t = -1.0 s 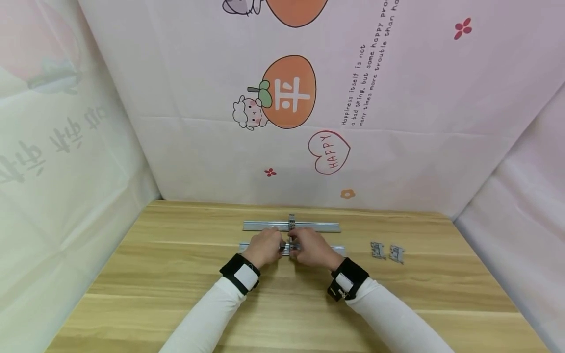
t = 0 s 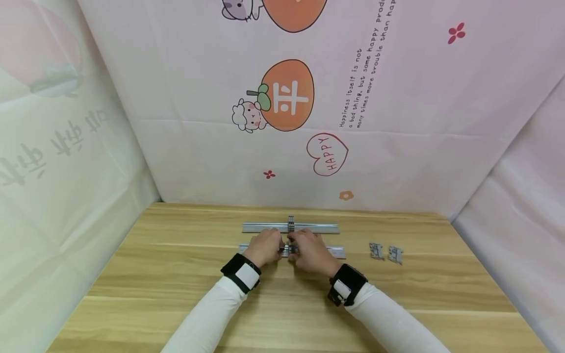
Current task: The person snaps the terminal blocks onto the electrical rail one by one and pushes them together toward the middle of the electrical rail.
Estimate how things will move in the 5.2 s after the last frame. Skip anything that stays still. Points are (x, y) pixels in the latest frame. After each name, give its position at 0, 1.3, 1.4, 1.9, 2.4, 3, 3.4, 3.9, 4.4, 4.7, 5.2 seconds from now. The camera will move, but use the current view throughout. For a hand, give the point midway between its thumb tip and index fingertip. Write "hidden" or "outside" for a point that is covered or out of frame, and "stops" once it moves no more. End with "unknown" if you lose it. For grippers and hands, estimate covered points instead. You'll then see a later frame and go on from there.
gray terminal block: (376, 251) hidden hidden (369, 248) (368, 248) (352, 240) (322, 240) (296, 245) stops
right hand: (293, 247) (372, 251) (373, 251) (374, 254) (378, 256) (357, 244) (326, 240) (302, 241) (298, 244) stops

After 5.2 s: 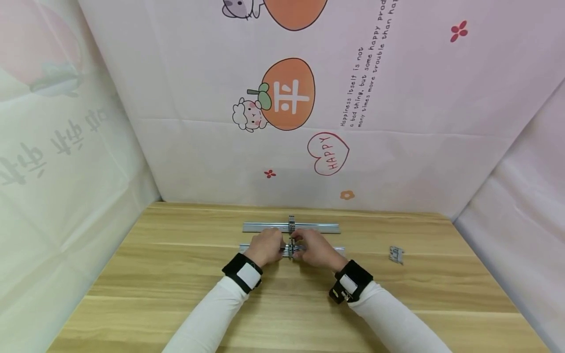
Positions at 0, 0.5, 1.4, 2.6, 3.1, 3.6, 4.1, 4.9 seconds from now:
gray terminal block: (396, 254) (396, 254) (396, 254) hidden hidden (391, 251) (389, 250) (350, 241)
right hand: (297, 247) (296, 247) (306, 244) (385, 253) (393, 252) (397, 256) (396, 253) (352, 242)

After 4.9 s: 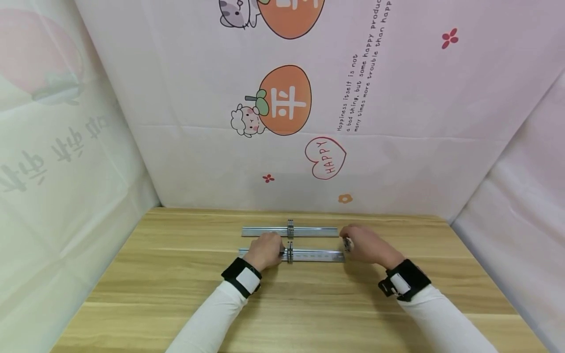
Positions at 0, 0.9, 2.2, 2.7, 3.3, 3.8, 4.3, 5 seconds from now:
gray terminal block: (348, 244) (312, 249) (294, 251) stops
right hand: (351, 246) (314, 246) (298, 249) (297, 248) (297, 251) (297, 251) (296, 250) (304, 258)

